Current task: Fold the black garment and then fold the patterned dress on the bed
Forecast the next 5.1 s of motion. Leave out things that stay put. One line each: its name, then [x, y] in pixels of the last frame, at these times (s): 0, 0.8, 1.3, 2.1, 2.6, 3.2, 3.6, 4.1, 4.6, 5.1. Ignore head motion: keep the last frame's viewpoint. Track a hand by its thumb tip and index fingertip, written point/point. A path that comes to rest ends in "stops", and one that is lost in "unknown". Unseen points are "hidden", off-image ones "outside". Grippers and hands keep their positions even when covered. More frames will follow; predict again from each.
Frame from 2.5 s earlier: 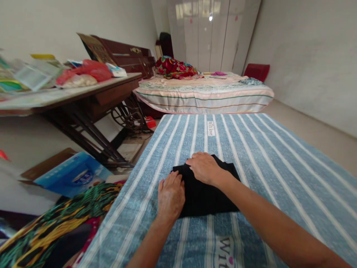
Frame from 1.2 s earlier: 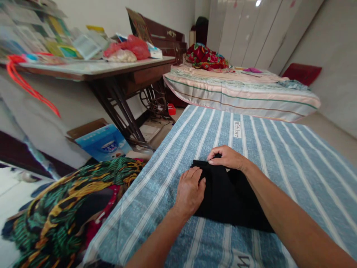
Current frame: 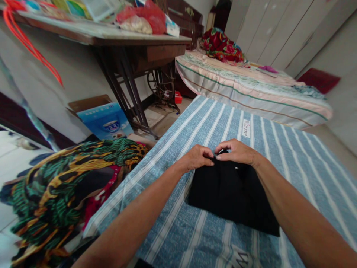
left hand: [214, 165]/[214, 161] [202, 160]/[201, 157] [206, 171]/[201, 163] [210, 175]/[208, 168] [212, 173]/[209, 170] [211, 172]/[209, 168] [205, 199]/[201, 188] [205, 194]/[199, 192] [208, 192]/[201, 193] [210, 192]/[200, 195]
right hand: [218, 159]/[215, 157] [217, 164]/[221, 161] [219, 162]/[215, 162] [209, 163]/[209, 165] [209, 161]/[209, 162] [209, 162]/[209, 158] [210, 162]/[211, 157] [211, 162]/[211, 156] [211, 162]/[210, 155] [209, 162]/[206, 155]

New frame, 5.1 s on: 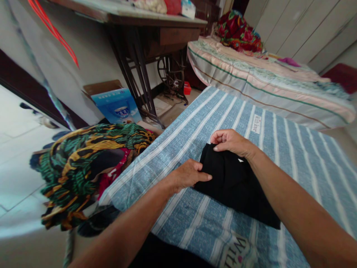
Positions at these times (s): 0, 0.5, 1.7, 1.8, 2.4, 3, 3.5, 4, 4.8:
black collared shirt: [234, 181] [234, 181] [235, 180] [235, 180] [234, 179] [240, 179] [236, 174] [234, 174] [229, 170]
left hand: [214, 179]/[204, 180] [211, 176]/[205, 176] [215, 180]/[215, 168] [214, 181]/[214, 167] [215, 179]/[207, 159] [209, 147]/[211, 142] [208, 146]/[208, 145] [209, 143]/[207, 139] [215, 142]/[208, 140]
right hand: [215, 151]/[213, 144] [213, 151]/[211, 145] [212, 151]/[205, 148] [211, 151]/[205, 148] [210, 142]/[211, 143] [224, 177]/[220, 168] [208, 190]/[211, 171] [283, 187]/[281, 181] [262, 180]/[264, 174]

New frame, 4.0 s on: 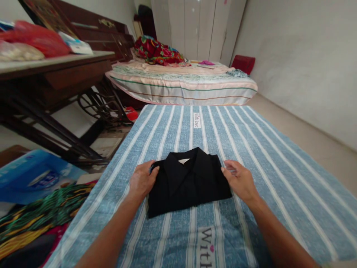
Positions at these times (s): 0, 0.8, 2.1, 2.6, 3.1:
left hand: [156, 166]/[156, 162] [161, 162]/[158, 162] [160, 173]/[155, 173] unknown
right hand: [223, 169]/[222, 164] [209, 172]/[212, 164] [217, 171]/[215, 167] [217, 169]/[216, 166] [221, 169]/[218, 163]

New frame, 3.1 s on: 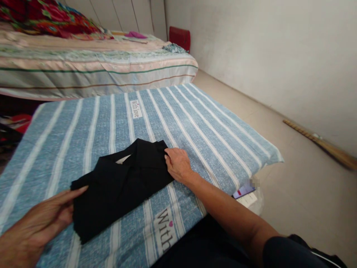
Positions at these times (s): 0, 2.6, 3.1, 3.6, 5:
black collared shirt: [125, 185] [129, 189] [126, 187] [127, 169] [183, 95]
right hand: [167, 157]/[164, 153] [159, 162]/[162, 162] [156, 161]/[161, 162] [155, 148]/[153, 146] unknown

